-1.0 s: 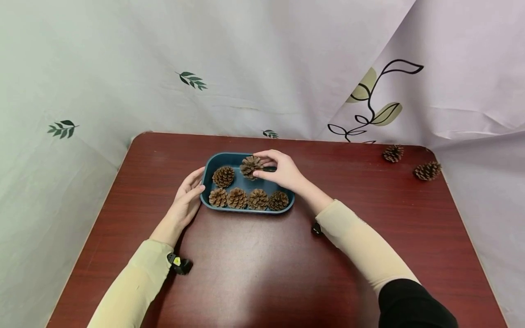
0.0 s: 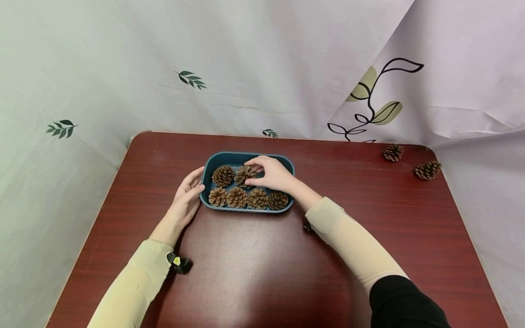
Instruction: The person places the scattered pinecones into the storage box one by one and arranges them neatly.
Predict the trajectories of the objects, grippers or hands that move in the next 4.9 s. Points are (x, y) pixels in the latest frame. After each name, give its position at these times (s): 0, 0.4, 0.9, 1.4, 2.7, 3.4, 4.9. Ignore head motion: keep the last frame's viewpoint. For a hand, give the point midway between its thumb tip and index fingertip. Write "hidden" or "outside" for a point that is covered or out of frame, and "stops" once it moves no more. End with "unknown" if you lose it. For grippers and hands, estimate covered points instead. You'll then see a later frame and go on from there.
right hand: (240, 173) (238, 176) (238, 177) (238, 175) (262, 162) (295, 161) (348, 160)

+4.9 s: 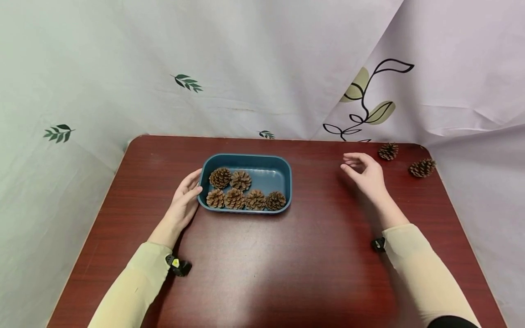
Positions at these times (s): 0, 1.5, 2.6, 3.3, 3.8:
right hand: (343, 160) (392, 151) (398, 146) (391, 147) (389, 148)

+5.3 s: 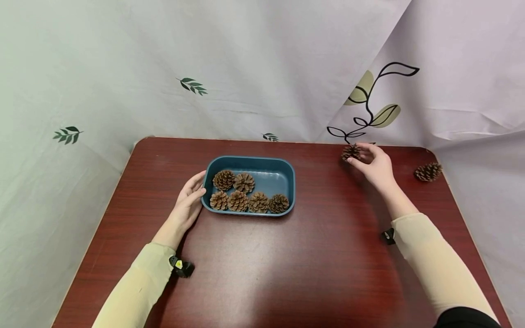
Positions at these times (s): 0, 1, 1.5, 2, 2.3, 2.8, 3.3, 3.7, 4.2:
brown pinecone: (351, 153) (321, 162) (305, 168) (286, 174) (276, 179) (267, 180) (263, 182) stops
right hand: (352, 150) (320, 160) (303, 167) (283, 173) (271, 177) (260, 178) (258, 181) stops

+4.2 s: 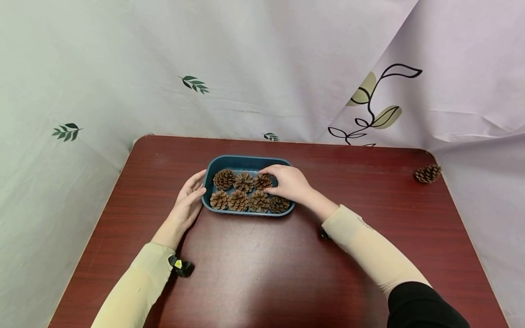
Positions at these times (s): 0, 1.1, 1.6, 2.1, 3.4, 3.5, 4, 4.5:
right hand: (257, 183) (270, 174) (295, 168) (326, 169) (406, 169) (411, 168) (438, 167) (440, 166)

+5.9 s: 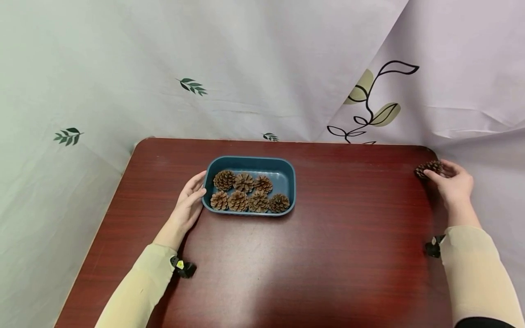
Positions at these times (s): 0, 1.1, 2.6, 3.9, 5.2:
brown pinecone: (429, 169) (397, 166) (328, 171) (283, 176) (280, 183)
right hand: (434, 165) (402, 159) (328, 166) (279, 173) (272, 184)

